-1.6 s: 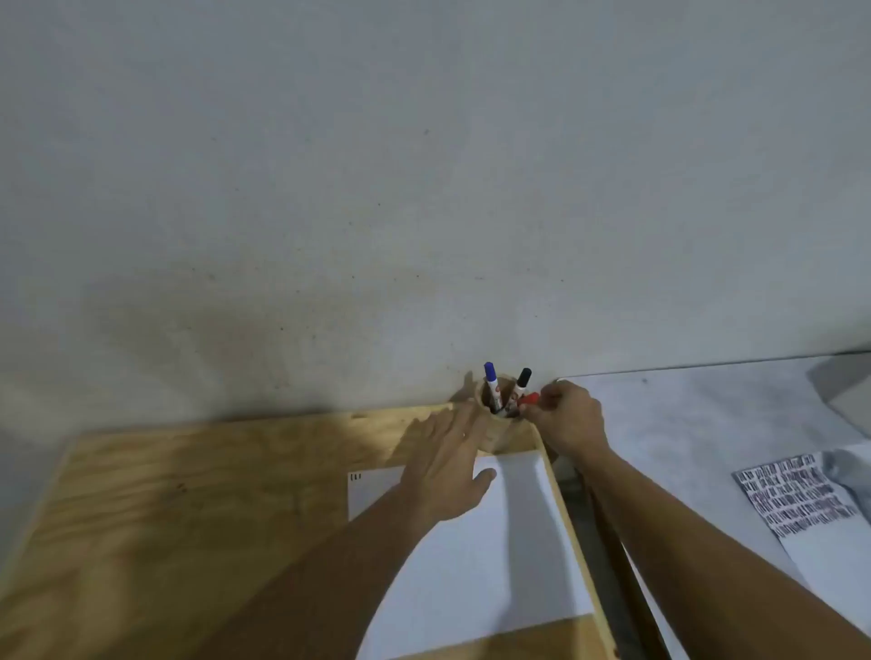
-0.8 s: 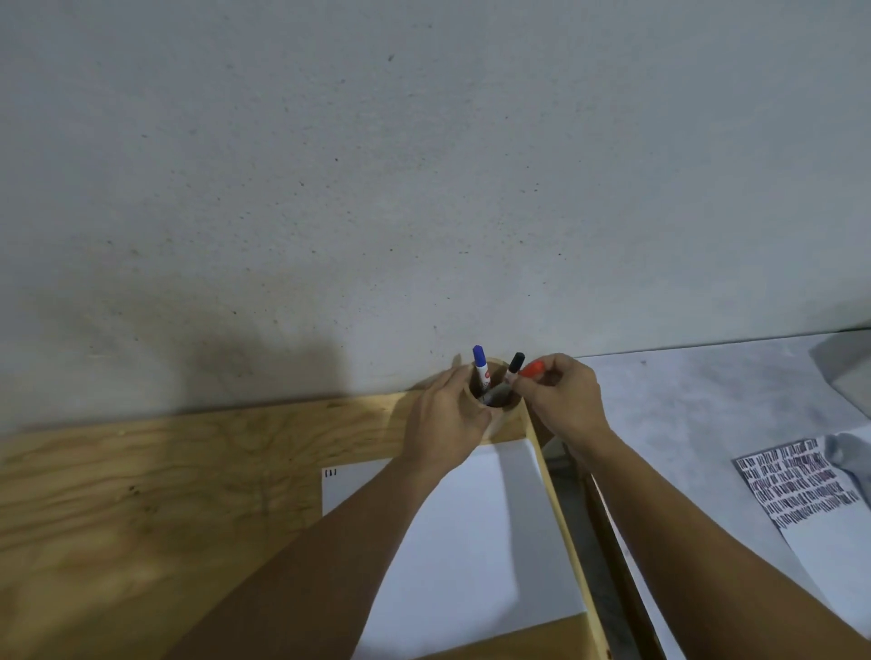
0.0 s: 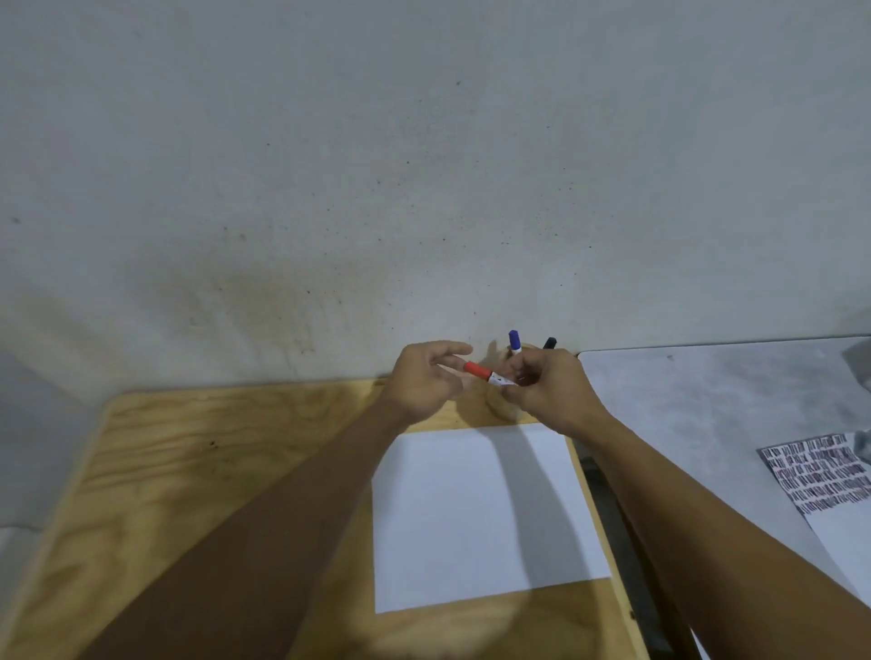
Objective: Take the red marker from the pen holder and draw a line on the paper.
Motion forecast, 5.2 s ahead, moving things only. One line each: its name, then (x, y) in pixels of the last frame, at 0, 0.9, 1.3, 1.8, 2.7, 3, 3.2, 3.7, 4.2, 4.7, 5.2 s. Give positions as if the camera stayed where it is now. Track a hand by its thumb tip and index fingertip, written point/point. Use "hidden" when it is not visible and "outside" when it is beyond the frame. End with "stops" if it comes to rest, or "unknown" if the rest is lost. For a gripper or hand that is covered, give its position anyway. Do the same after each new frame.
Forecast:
red marker: (499, 380) (505, 442) (466, 421) (454, 400) (446, 420) (435, 424) (433, 426) (432, 430) (432, 430) (432, 432) (443, 419)
red marker cap: (476, 369) (360, 421) (349, 416) (363, 414) stops
left hand: (464, 384)/(471, 353) (364, 430)/(365, 428) (351, 418)/(351, 407) (358, 420)/(368, 395) (380, 480)/(375, 458) (384, 485)/(376, 459) (384, 484)/(376, 457) (384, 484)/(375, 457) (385, 485)/(375, 458) (384, 485)/(375, 458) (384, 475)/(372, 456)
right hand: (499, 388)/(498, 384) (481, 409)/(473, 410) (447, 426)/(432, 403) (425, 413)/(422, 415) (412, 429)/(415, 428) (398, 433)/(403, 430) (398, 438)/(400, 431) (398, 439)/(400, 432) (397, 438)/(399, 432) (396, 442)/(399, 437) (408, 420)/(415, 419)

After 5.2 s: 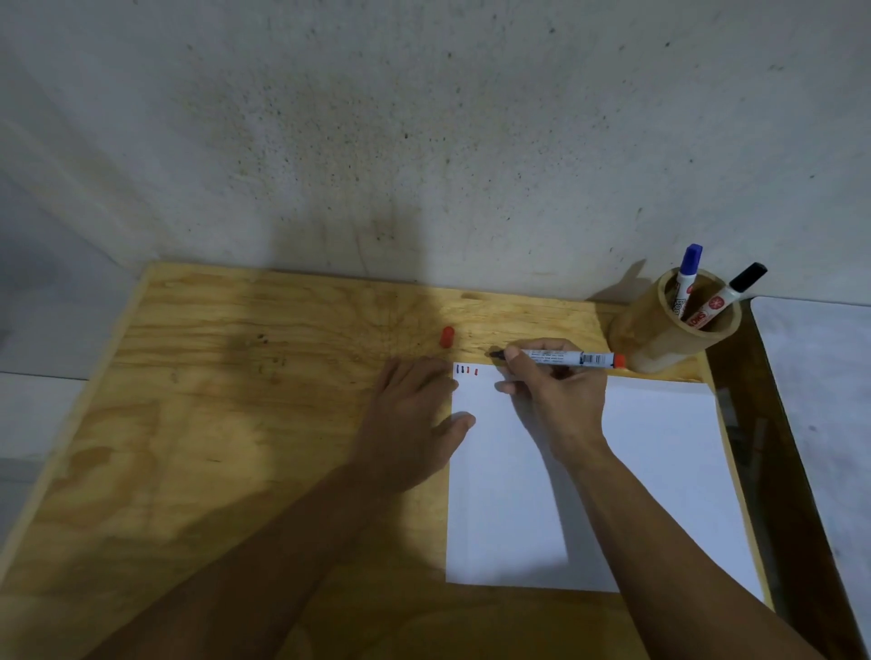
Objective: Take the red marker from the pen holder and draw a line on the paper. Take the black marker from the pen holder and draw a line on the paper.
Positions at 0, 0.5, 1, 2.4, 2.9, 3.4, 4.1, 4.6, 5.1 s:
red marker: (561, 358) (557, 356) (575, 334) (739, 302) (805, 321) (740, 315) (713, 320) stops
red marker cap: (446, 336) (440, 324) (482, 336) (673, 372) outside (789, 298) (751, 309) stops
black marker: (716, 302) (716, 302) (716, 302) (716, 302) (716, 302) (716, 302) (724, 294) outside (763, 299)
black marker cap: (747, 278) (747, 278) (747, 278) (747, 278) (747, 278) (747, 278) (748, 274) outside (738, 282)
left hand: (467, 415)/(454, 387) (447, 325)/(445, 312) (474, 342)/(483, 333) (598, 363)/(595, 344) (632, 356)/(684, 293) (689, 328)/(678, 310) (707, 321)/(675, 284) (715, 318)/(673, 281) (735, 287)/(736, 251)
right hand: (511, 350)/(519, 351) (511, 353)/(519, 350) (528, 332)/(542, 331) (697, 326)/(680, 322) (842, 308)/(840, 303) (736, 305)/(782, 272) (732, 280)/(729, 296) outside (761, 308)/(766, 295)

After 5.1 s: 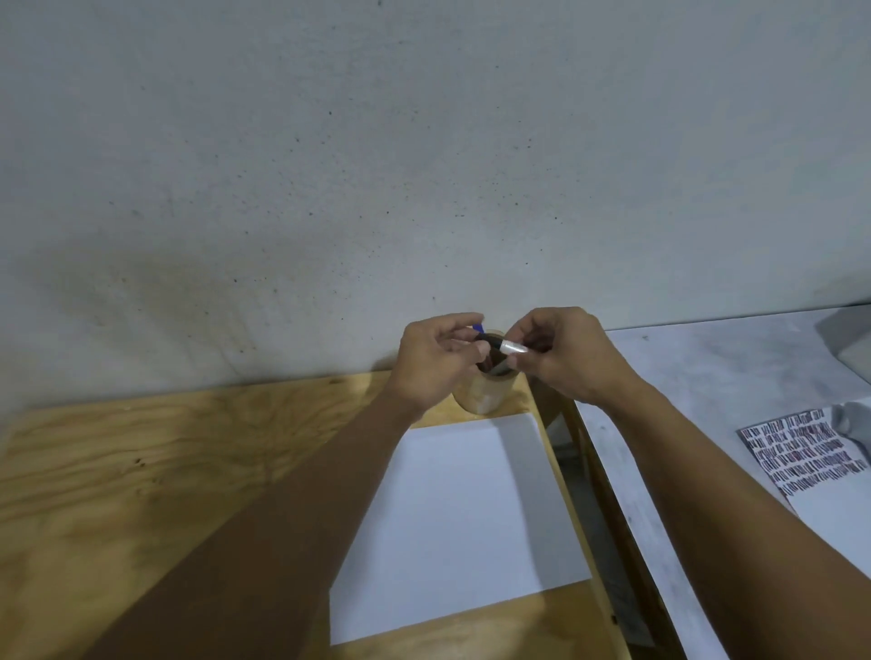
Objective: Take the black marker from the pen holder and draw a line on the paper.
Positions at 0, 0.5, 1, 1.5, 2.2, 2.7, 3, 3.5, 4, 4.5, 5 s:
black marker: (514, 348) (474, 374) (441, 419) (410, 412) (420, 411) (403, 421) (399, 430) stops
black marker cap: (490, 342) (439, 371) (315, 406) (295, 437) (324, 415) stops
left hand: (483, 347)/(482, 322) (431, 373)/(436, 373) (320, 416)/(314, 410) (298, 443)/(306, 419) (323, 424)/(327, 401) (337, 470)/(305, 442) stops
right hand: (509, 356)/(509, 347) (482, 378)/(475, 372) (428, 410)/(406, 390) (384, 413)/(377, 409) (392, 408)/(386, 423) (367, 441)/(373, 430) (365, 447)/(366, 436) (363, 445)/(367, 436) (359, 444)/(361, 435) (357, 443)/(361, 433) (356, 446)/(360, 440)

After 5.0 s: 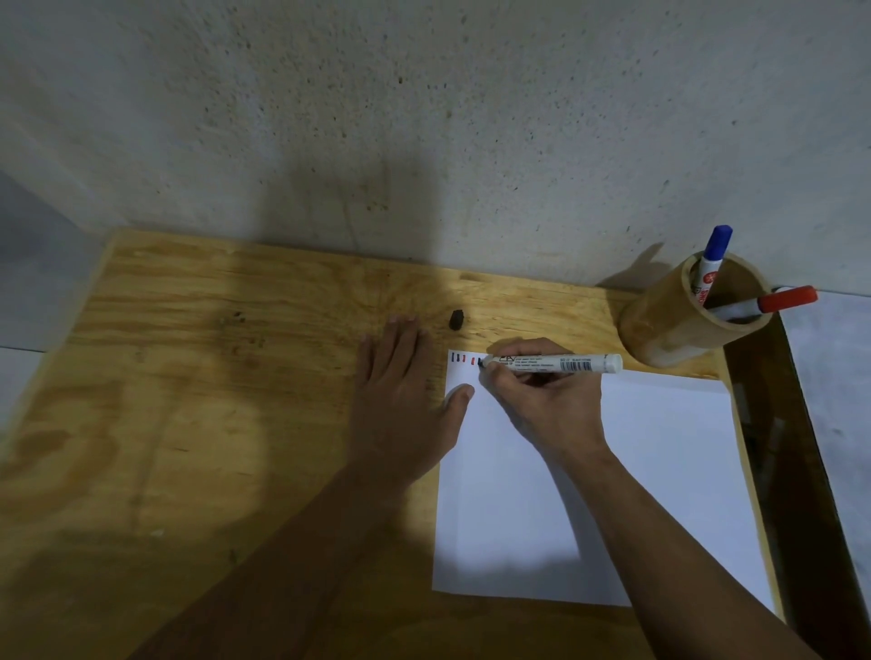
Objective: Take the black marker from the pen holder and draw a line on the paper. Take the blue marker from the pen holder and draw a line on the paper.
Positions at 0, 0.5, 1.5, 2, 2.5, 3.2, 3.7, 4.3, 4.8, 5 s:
black marker: (554, 363) (569, 340) (593, 328) (559, 337) (544, 332) (527, 340) (628, 304) (861, 338) (807, 282) (774, 292)
black marker cap: (456, 320) (456, 320) (457, 318) (457, 317) (457, 324) (448, 330) (541, 326) outside outside (845, 253)
left hand: (460, 386)/(419, 339) (462, 387)/(420, 337) (466, 316)/(463, 309) (447, 316)/(455, 303) (449, 325)/(453, 312) (442, 328)/(446, 322) (462, 330)/(463, 316) (694, 353)/(700, 317) (725, 344)/(715, 326) (703, 339)/(706, 330)
right hand: (490, 365)/(497, 358) (508, 340)/(513, 343) (544, 319)/(546, 320) (511, 323)/(524, 313) (497, 328)/(509, 309) (477, 326)/(478, 324) (571, 295)/(568, 295) outside (844, 219)/outside (785, 238)/(812, 234)

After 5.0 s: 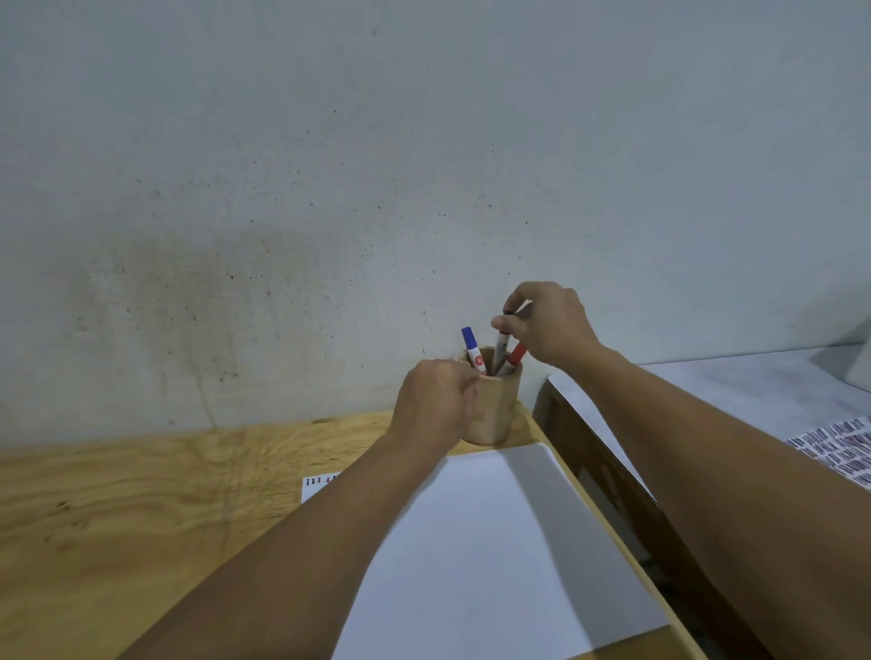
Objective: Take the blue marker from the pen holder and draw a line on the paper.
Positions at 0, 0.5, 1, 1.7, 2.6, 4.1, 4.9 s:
black marker cap: (516, 313) (508, 338) stops
blue marker: (476, 359) (476, 359) (476, 357) (483, 278) (391, 403) (399, 420) (399, 429)
blue marker cap: (468, 337) (468, 337) (468, 334) (479, 233) hidden (305, 445) (305, 445)
left hand: (474, 384)/(483, 385) (487, 364)/(460, 351) (485, 366)/(461, 352) (476, 373)/(453, 349) (324, 419)/(325, 423) (311, 464)/(289, 437) (318, 501)/(309, 467)
right hand: (493, 319)/(506, 315) (490, 324)/(498, 321) (464, 344)/(469, 341) (480, 244)/(476, 237) (387, 410)/(381, 401) (362, 448)/(364, 444) (355, 460)/(363, 454)

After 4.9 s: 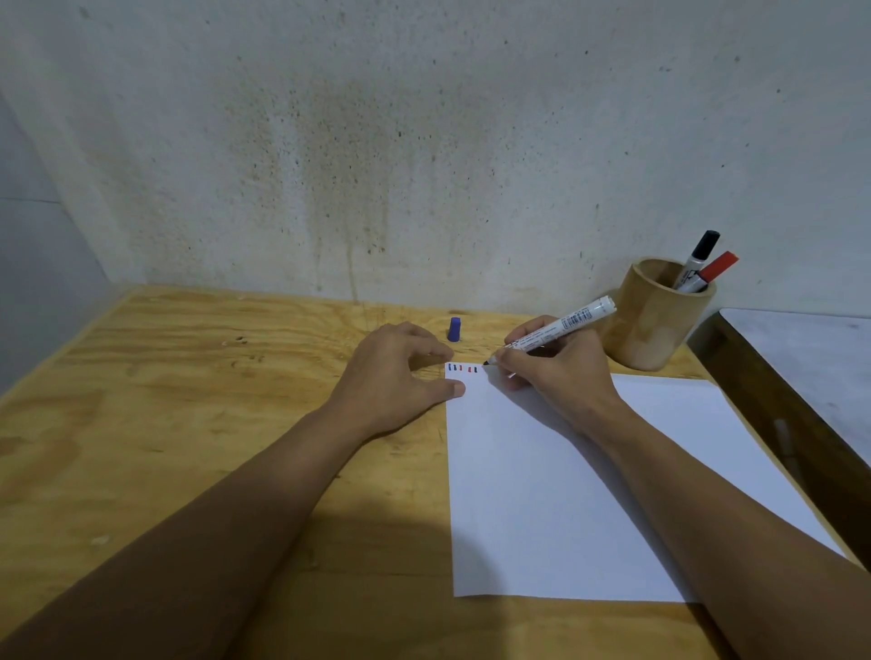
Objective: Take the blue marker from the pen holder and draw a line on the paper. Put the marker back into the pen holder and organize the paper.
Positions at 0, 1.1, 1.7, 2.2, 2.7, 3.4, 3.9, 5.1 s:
blue marker: (554, 331) (550, 335) (574, 323) (581, 308) (592, 290) (626, 277) (727, 192) (672, 270)
blue marker cap: (453, 328) (453, 328) (456, 326) (476, 315) (508, 306) (541, 293) (730, 279) (684, 244)
left hand: (464, 385)/(454, 351) (465, 380)/(462, 356) (464, 335)/(446, 304) (475, 317)/(475, 311) (502, 313)/(506, 303) (540, 302)/(536, 292) (577, 304)/(567, 290) (619, 319)/(647, 293)
right hand: (502, 353)/(510, 349) (497, 360)/(505, 357) (523, 326)/(531, 334) (542, 311)/(555, 306) (547, 292)/(555, 291) (577, 274)/(570, 285) (724, 202)/(703, 240) (685, 217)/(666, 242)

